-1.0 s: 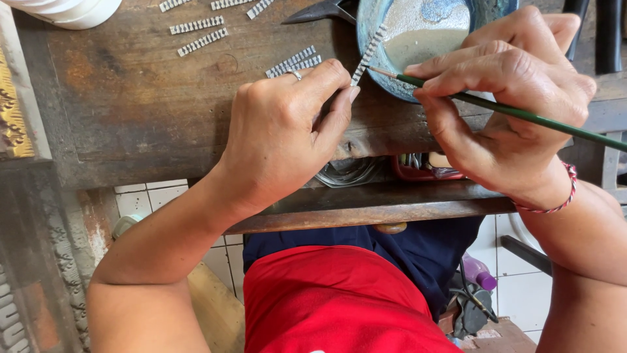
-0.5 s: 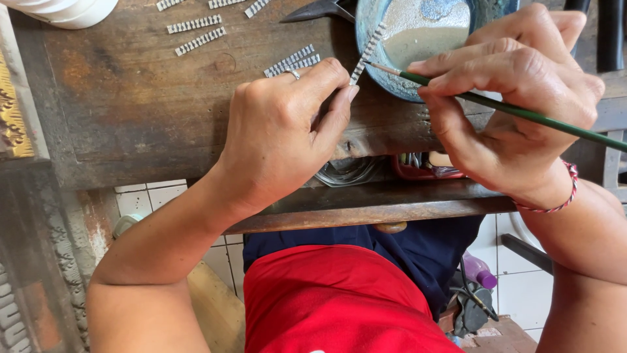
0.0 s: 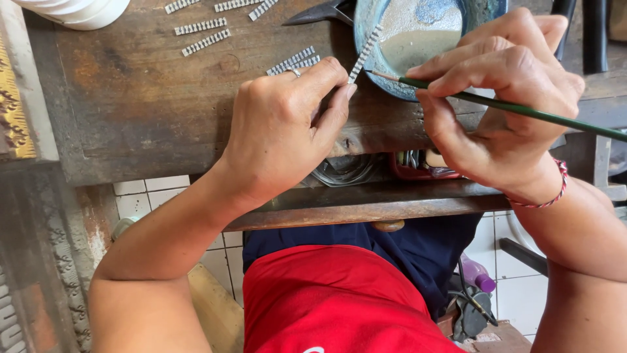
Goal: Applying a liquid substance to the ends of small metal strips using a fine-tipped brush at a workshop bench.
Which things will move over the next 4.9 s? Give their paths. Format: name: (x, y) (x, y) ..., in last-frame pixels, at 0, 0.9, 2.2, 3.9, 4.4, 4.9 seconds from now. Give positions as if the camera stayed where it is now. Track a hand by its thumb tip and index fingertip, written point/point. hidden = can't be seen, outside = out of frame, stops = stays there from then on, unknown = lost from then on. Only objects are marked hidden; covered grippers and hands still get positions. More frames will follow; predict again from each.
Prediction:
green fine-tipped brush: (505, 106) (504, 114) (499, 115) hidden hidden outside
right hand: (425, 78)/(442, 91) (420, 82)/(426, 93) (416, 92)/(418, 97) unknown

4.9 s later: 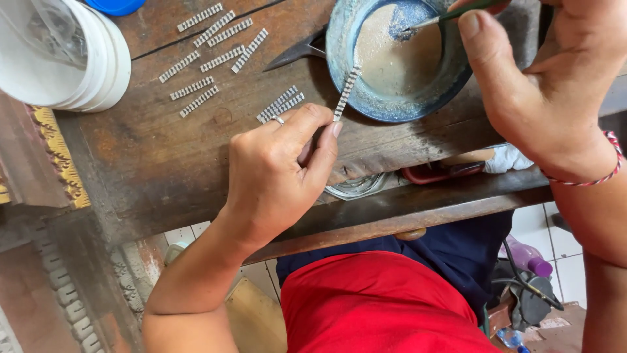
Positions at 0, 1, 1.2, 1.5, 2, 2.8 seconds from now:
green fine-tipped brush: (478, 5) (497, 105) (496, 108) (494, 111) (493, 117) (486, 117)
right hand: (473, 4)/(487, 4) (414, 87)/(431, 92) (413, 86)/(429, 95) (410, 89)/(426, 98) (406, 92)/(422, 104) (402, 90)/(418, 105)

